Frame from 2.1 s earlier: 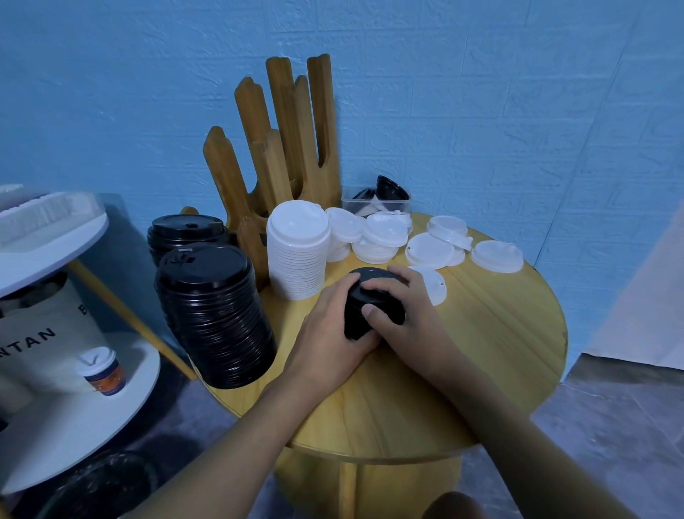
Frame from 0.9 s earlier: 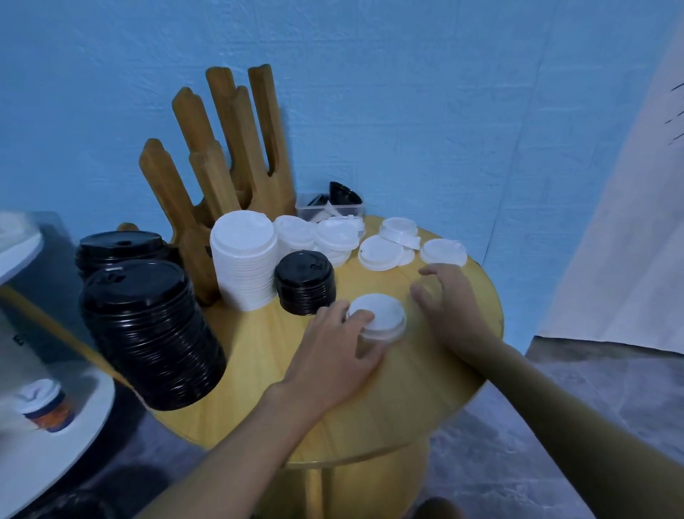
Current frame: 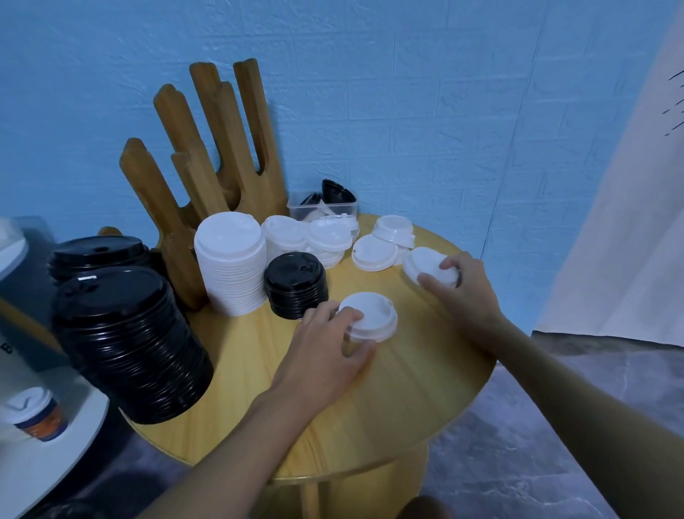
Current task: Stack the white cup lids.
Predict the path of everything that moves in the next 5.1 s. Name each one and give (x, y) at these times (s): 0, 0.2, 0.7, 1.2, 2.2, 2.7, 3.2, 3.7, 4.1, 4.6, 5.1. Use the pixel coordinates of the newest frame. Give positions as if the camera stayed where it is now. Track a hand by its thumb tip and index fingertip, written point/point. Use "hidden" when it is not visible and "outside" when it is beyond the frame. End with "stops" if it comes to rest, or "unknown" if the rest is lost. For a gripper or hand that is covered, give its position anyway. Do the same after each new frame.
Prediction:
white cup lid: (430, 268) (391, 293) (369, 306) hidden hidden hidden hidden hidden hidden hidden hidden
white cup lid: (393, 227) (393, 227) (393, 227) (394, 226) (377, 295) (369, 302) hidden hidden hidden hidden hidden
white cup lid: (374, 253) (374, 253) (374, 253) (374, 253) (374, 253) (374, 253) (367, 253) (385, 255) (365, 305) hidden hidden
white cup lid: (400, 256) (400, 256) (400, 256) (400, 256) (400, 256) (400, 256) (400, 256) (400, 256) (400, 256) (383, 252) (388, 267)
left hand: (370, 339)/(363, 312) (367, 336)/(357, 307) (373, 337)/(361, 301) (372, 332)/(361, 297) (373, 333)/(350, 292) (371, 333)/(359, 296) (373, 333)/(357, 300) (373, 332)/(354, 299) (379, 337)/(344, 290) (372, 335)/(355, 294) (375, 332)/(356, 293)
right hand: (420, 277)/(438, 268) (389, 311)/(393, 286) (377, 326)/(360, 306) (389, 249)/(410, 226) (371, 316)/(374, 291) (376, 297)/(366, 290) (362, 262)/(376, 235) (378, 267)/(392, 250) (366, 326)/(364, 304) (388, 271)/(394, 249) (384, 274)/(395, 270)

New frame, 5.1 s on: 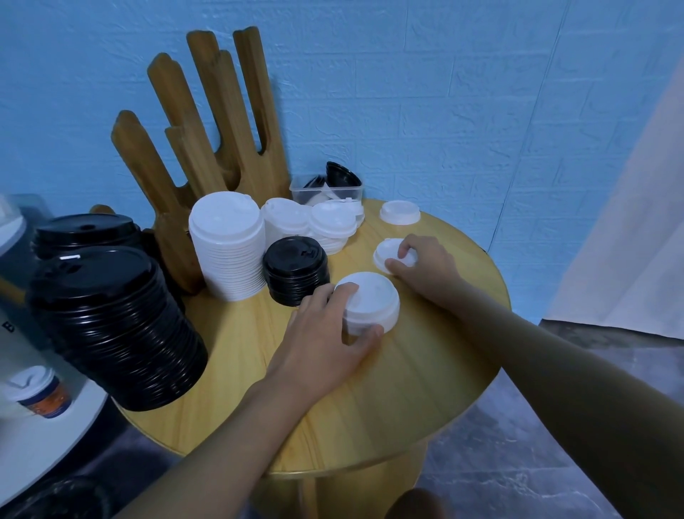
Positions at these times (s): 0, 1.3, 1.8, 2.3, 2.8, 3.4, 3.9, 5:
white cup lid: (400, 212) (400, 212) (396, 212) (398, 246) (372, 275) (365, 284) (365, 286) hidden
white cup lid: (332, 217) (332, 217) (332, 217) (332, 217) (332, 217) (332, 217) (332, 217) (372, 236)
left hand: (376, 323)/(358, 281) (374, 323)/(357, 278) (374, 322)/(359, 277) (372, 321)/(356, 278) (374, 324)/(345, 267) (373, 321)/(352, 267) (374, 323)/(353, 273) (371, 320)/(349, 268)
right hand: (388, 262)/(400, 258) (390, 261)/(381, 254) (392, 227)/(401, 207) (394, 255)/(404, 250) (375, 291)/(376, 270) (365, 310)/(359, 283) (368, 306)/(358, 283) (371, 250)/(374, 231)

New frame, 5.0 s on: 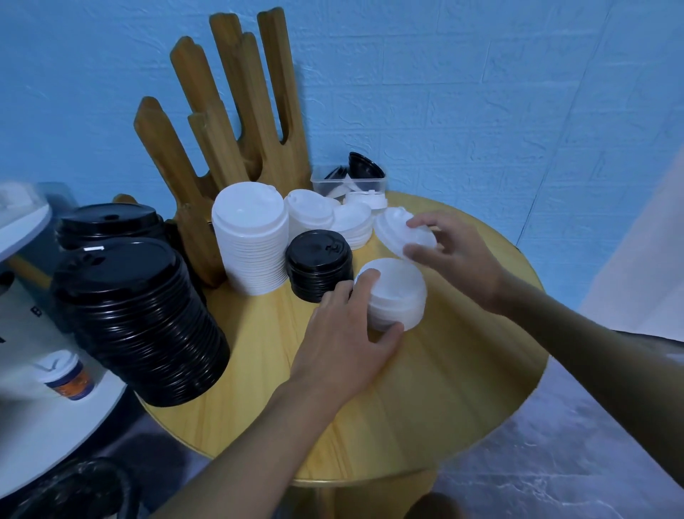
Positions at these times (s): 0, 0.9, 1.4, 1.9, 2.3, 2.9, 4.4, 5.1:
white cup lid: (351, 218) (351, 218) (355, 220) (435, 226) (438, 221) (456, 251) hidden hidden
white cup lid: hidden hidden hidden hidden (446, 258) hidden (453, 249) (457, 225)
right hand: (401, 247)/(405, 227) (384, 230)/(381, 218) (342, 245)/(355, 232) (427, 250)/(434, 226) (432, 246)/(439, 220) (450, 296)/(451, 210) (431, 258)/(455, 223) (436, 237)/(480, 177)

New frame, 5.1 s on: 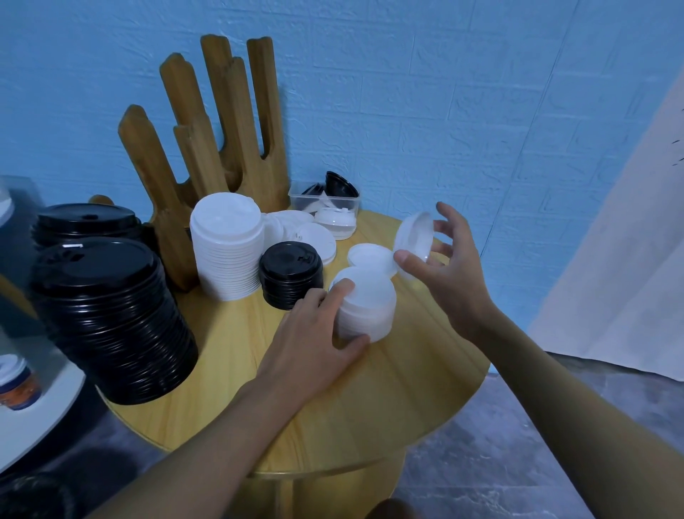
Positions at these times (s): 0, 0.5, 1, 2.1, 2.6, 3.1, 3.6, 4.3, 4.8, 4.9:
white lid stack: (362, 304) (361, 308) (360, 307) (346, 304) stops
white cup lid: (414, 244) (373, 272) (361, 288) hidden hidden hidden hidden hidden hidden hidden
white cup lid: (371, 258) (371, 258) (371, 258) (372, 257) (396, 247) (394, 254) (352, 278) hidden hidden hidden
white cup lid: hidden hidden hidden hidden (369, 259) (369, 259) (369, 259) (376, 261) (392, 265) (403, 251)
left hand: (367, 337)/(353, 282) (368, 336)/(346, 277) (368, 335)/(352, 277) (363, 326)/(339, 279) (363, 326)/(338, 278) (364, 324)/(338, 277) (371, 324)/(322, 251) (364, 325)/(342, 271) (364, 326)/(345, 278) (364, 326)/(346, 277)
right hand: (395, 253)/(435, 204) (368, 295)/(372, 263) (365, 321)/(353, 283) (359, 266)/(380, 236) (386, 260)/(417, 223) (388, 278)/(407, 233) (356, 310)/(349, 277) (361, 273)/(380, 243) (371, 280)/(387, 245) (382, 263)/(409, 218)

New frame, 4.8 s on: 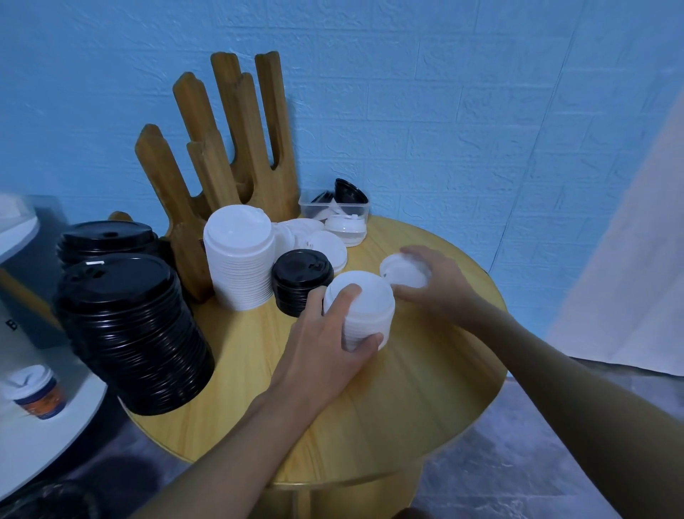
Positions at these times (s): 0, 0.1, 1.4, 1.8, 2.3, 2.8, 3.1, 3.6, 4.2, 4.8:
white lid stack: (360, 309) (361, 310) (308, 330) (296, 322) (304, 322) (302, 324) (303, 335) (310, 331) (311, 318) (311, 319)
white cup lid: (404, 272) (415, 257) hidden hidden hidden hidden hidden hidden hidden hidden
white cup lid: (325, 249) (325, 249) (325, 249) (325, 246) (327, 246) (334, 251) (307, 305) (309, 306) hidden hidden
white cup lid: (345, 225) (345, 225) (345, 225) (345, 225) (345, 225) (345, 225) (345, 225) (345, 225) (343, 227) (356, 245)
left hand: (378, 334)/(357, 285) (378, 333)/(358, 284) (329, 356)/(301, 306) (317, 348)/(290, 300) (324, 348)/(297, 298) (322, 346)/(291, 291) (327, 351)/(262, 275) (326, 354)/(298, 296) (331, 358)/(304, 306) (328, 353)/(298, 299)
right hand: (384, 286)/(399, 250) (394, 269)/(420, 223) (345, 272)/(341, 260) (322, 261)/(330, 241) (326, 262)/(333, 242) (333, 270)/(337, 246) (311, 331)/(303, 303) (311, 316)/(304, 294) (328, 247)/(353, 213) (348, 259)/(365, 252)

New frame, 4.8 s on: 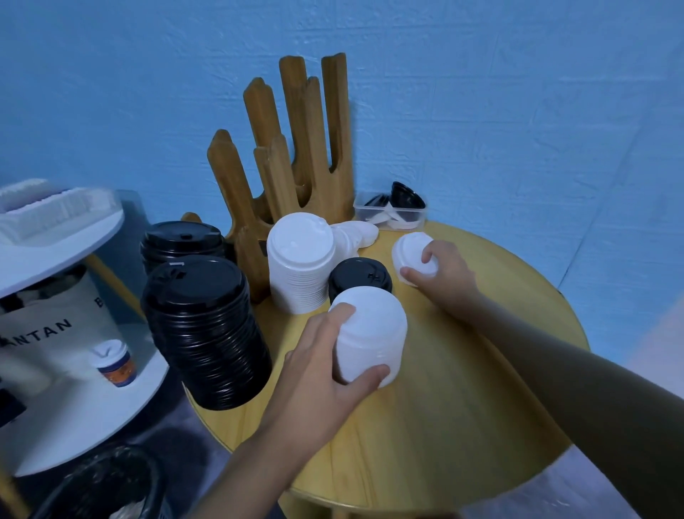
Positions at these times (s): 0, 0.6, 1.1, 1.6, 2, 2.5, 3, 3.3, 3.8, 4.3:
white cup lid: (415, 255) (400, 281) (367, 314) hidden hidden hidden hidden hidden hidden hidden
white cup lid: hidden hidden (416, 277) (414, 274) (413, 273) (404, 275) (371, 313) hidden hidden hidden
white cup lid: hidden hidden (432, 297) (432, 297) (432, 297) (432, 297) (432, 297) (432, 297) (427, 286) (466, 270)
left hand: (384, 372)/(358, 313) (389, 370)/(350, 292) (387, 370)/(346, 289) (385, 372)/(354, 303) (386, 372)/(355, 306) (390, 370)/(348, 285) (388, 373)/(352, 293) (387, 373)/(355, 303) stops
right hand: (404, 269)/(423, 262) (397, 307)/(401, 273) (368, 349)/(354, 308) (400, 274)/(408, 254) (401, 274)/(416, 267) (408, 281)/(411, 262) (374, 337)/(358, 314) (416, 265)/(417, 245) (403, 294)/(417, 255) (410, 275)/(432, 213)

